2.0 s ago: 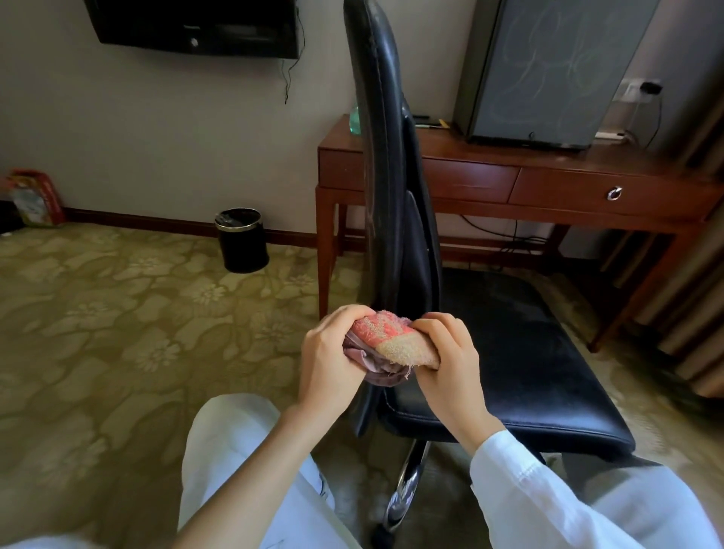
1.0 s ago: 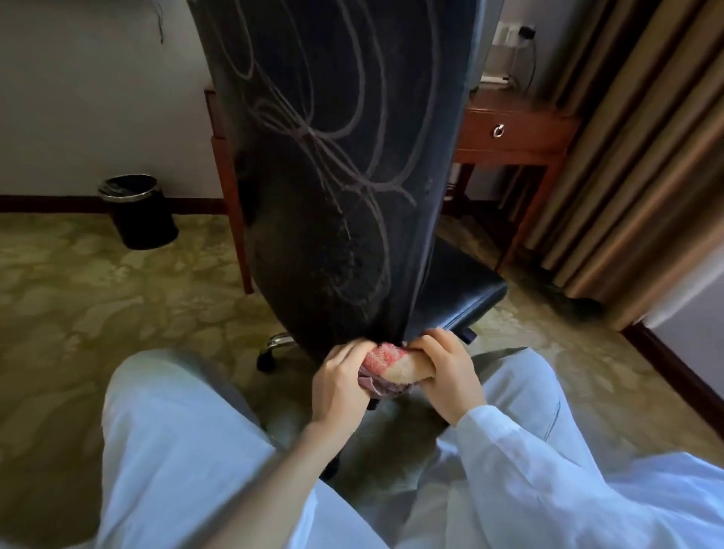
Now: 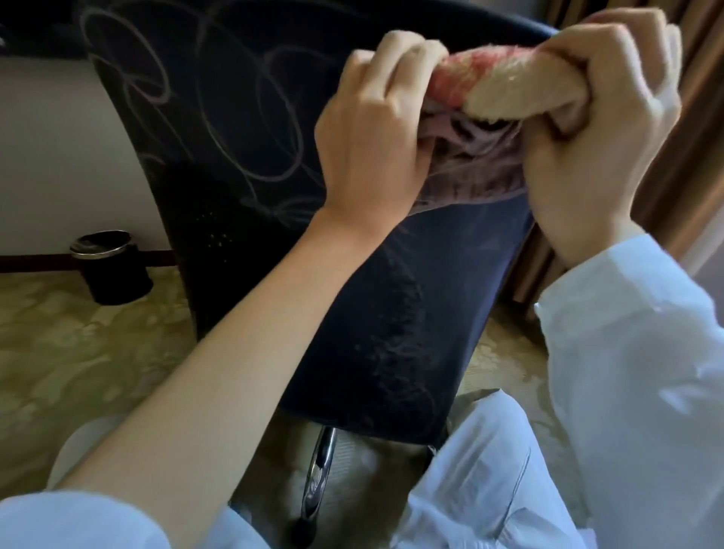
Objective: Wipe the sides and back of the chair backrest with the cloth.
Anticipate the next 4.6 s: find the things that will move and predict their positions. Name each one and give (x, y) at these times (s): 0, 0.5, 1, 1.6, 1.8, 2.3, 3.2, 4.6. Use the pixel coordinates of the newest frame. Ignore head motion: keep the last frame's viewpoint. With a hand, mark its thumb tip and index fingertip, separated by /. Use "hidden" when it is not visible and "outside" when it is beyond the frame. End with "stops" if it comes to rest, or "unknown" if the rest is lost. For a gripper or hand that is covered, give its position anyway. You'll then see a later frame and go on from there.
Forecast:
pink and beige cloth: (489, 113) (411, 295) (371, 377) (474, 169) (530, 110) (472, 259) (530, 192) (455, 317)
black leather office chair: (334, 243) (356, 233) (349, 242) (357, 224) (359, 230) (357, 229) (364, 233) (346, 230)
left hand: (405, 115)/(435, 67) (381, 271)/(391, 267) (347, 416)/(351, 368) (413, 143)/(444, 117) (468, 87)/(498, 54) (447, 254)/(454, 229) (487, 155)/(510, 152) (426, 341)/(440, 300)
right hand: (553, 104)/(549, 68) (451, 299)/(438, 278) (391, 376)/(379, 363) (520, 161)/(523, 137) (584, 96)/(584, 68) (499, 259)/(497, 237) (555, 188)/(569, 153) (477, 328)/(474, 296)

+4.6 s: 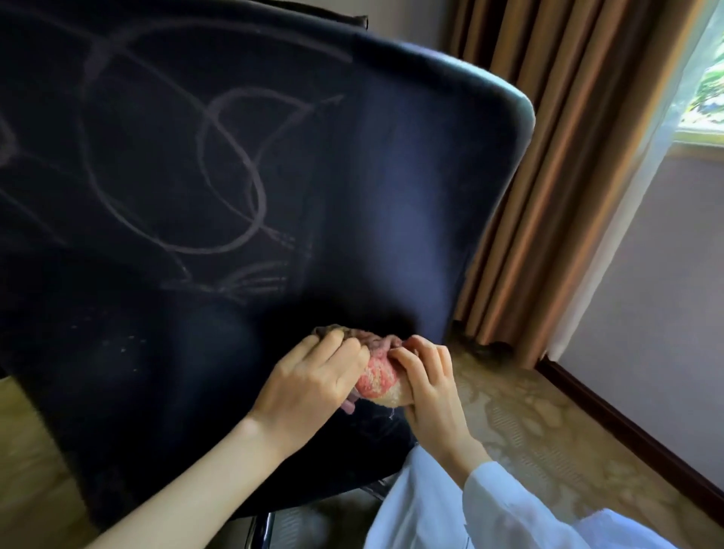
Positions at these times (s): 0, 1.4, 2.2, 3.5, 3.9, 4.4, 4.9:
pink and beige cloth: (376, 371) (256, 334) (253, 203) (206, 379) (117, 280) (211, 215) (265, 153)
black leather office chair: (238, 283) (242, 285) (230, 317) (256, 290) (196, 298) (224, 313) (248, 333)
left hand: (345, 405)/(355, 355) (225, 340)/(214, 306) (176, 155)/(196, 144) (181, 387)/(177, 355) (64, 268)/(76, 234) (118, 174)/(154, 168) (177, 112)/(198, 97)
right hand: (402, 379)/(394, 344) (307, 324)/(277, 297) (320, 190)/(296, 151) (243, 360)/(233, 344) (184, 246)/(157, 230) (285, 187)/(244, 158) (306, 122)/(304, 84)

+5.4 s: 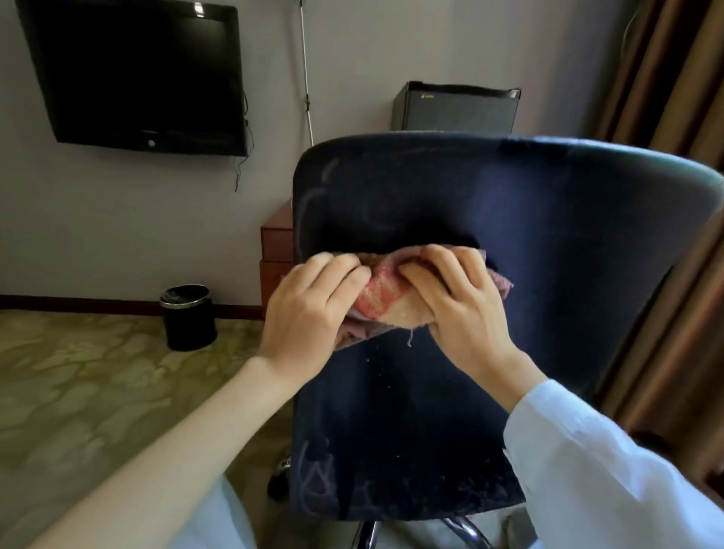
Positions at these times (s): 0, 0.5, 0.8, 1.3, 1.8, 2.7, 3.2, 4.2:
pink and beige cloth: (390, 294) (387, 404) (380, 360) (376, 176) (366, 301) (419, 357) (406, 176) (428, 384)
black leather office chair: (458, 334) (450, 319) (454, 332) (459, 335) (434, 316) (451, 342) (457, 357) (459, 325)
left hand: (351, 287)/(357, 263) (362, 412)/(372, 381) (359, 363)/(363, 331) (333, 159)/(341, 120) (348, 315)/(334, 274) (391, 350)/(400, 331) (354, 167)/(373, 121) (394, 383)/(407, 356)
right hand: (435, 273)/(411, 261) (416, 389)/(403, 376) (429, 344)/(402, 330) (444, 163)/(416, 126) (406, 289)/(389, 269) (453, 342)/(434, 325) (475, 154)/(449, 112) (455, 382)/(442, 357)

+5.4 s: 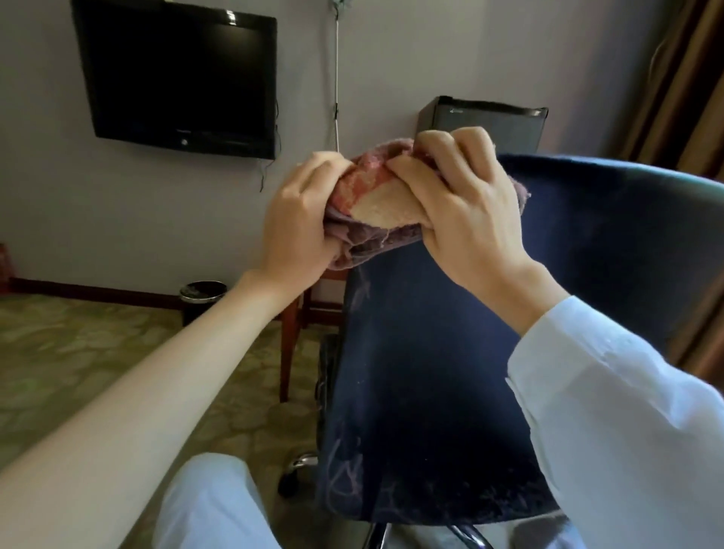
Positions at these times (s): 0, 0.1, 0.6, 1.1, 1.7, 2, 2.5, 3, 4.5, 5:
pink and beige cloth: (379, 204) (374, 224) (371, 343) (368, 408) (381, 259) (381, 274) (367, 434) (382, 460) (470, 482) (496, 467)
black leather office chair: (492, 351) (489, 345) (464, 308) (458, 308) (487, 341) (485, 330) (454, 310) (442, 315) (455, 309) (456, 309)
left hand: (340, 203)/(348, 168) (350, 230)/(346, 198) (346, 347)/(343, 314) (329, 400)/(344, 382) (352, 253)/(354, 223) (352, 278)/(351, 242) (343, 440)/(343, 409) (355, 465)/(362, 437) (457, 522)/(460, 459) (487, 498)/(480, 445)
right hand: (426, 181)/(400, 160) (419, 208)/(397, 188) (411, 337)/(392, 321) (400, 404)/(386, 388) (433, 252)/(412, 229) (434, 267)/(411, 246) (393, 427)/(384, 410) (412, 459)/(398, 437) (500, 496)/(485, 459) (516, 476)/(512, 442)

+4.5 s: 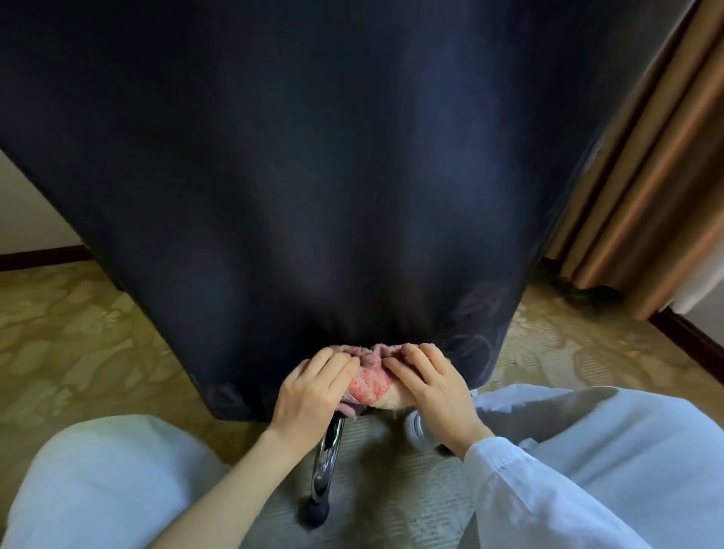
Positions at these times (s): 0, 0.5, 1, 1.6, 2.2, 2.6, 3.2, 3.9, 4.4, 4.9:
pink and beige cloth: (373, 379) (395, 361) (513, 248) (429, 363) (368, 393) (439, 312) (474, 344) (453, 400) (478, 356) (459, 394)
black leather office chair: (334, 187) (327, 187) (336, 174) (339, 210) (331, 196) (326, 193) (326, 208) (326, 229) (330, 232) (332, 243)
left hand: (360, 422)/(356, 362) (384, 396)/(372, 344) (493, 291)/(479, 219) (410, 408)/(419, 346) (351, 413)/(354, 376) (414, 314)/(411, 281) (460, 371)/(439, 326) (443, 429)/(426, 389) (465, 372)/(442, 333) (449, 416)/(430, 379)
right hand: (409, 382)/(389, 352) (423, 362)/(413, 331) (527, 237)/(534, 209) (439, 373)/(442, 337) (391, 406)/(385, 373) (489, 301)/(476, 282) (489, 340)/(490, 317) (470, 402)/(464, 378) (510, 357)/(501, 330) (480, 391)/(473, 368)

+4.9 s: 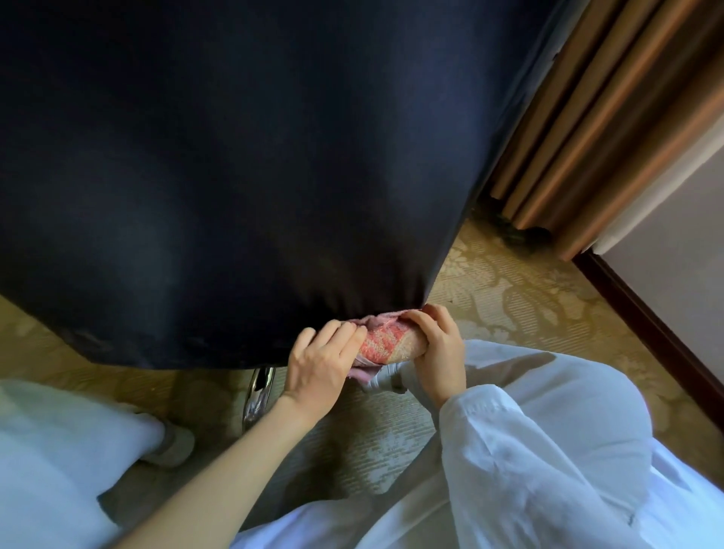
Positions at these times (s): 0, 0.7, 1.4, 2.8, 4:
pink and beige cloth: (387, 342) (365, 363) (366, 304) (299, 382) (167, 315)
black leather office chair: (238, 164) (262, 182) (222, 135) (261, 159) (178, 70)
left hand: (374, 365)/(357, 327) (335, 387)/(341, 353) (335, 326)/(327, 288) (279, 431)/(266, 389) (124, 334)/(125, 298)
right hand: (409, 337)/(403, 314) (389, 361)/(380, 339) (405, 303)/(395, 270) (326, 383)/(314, 361) (224, 310)/(194, 279)

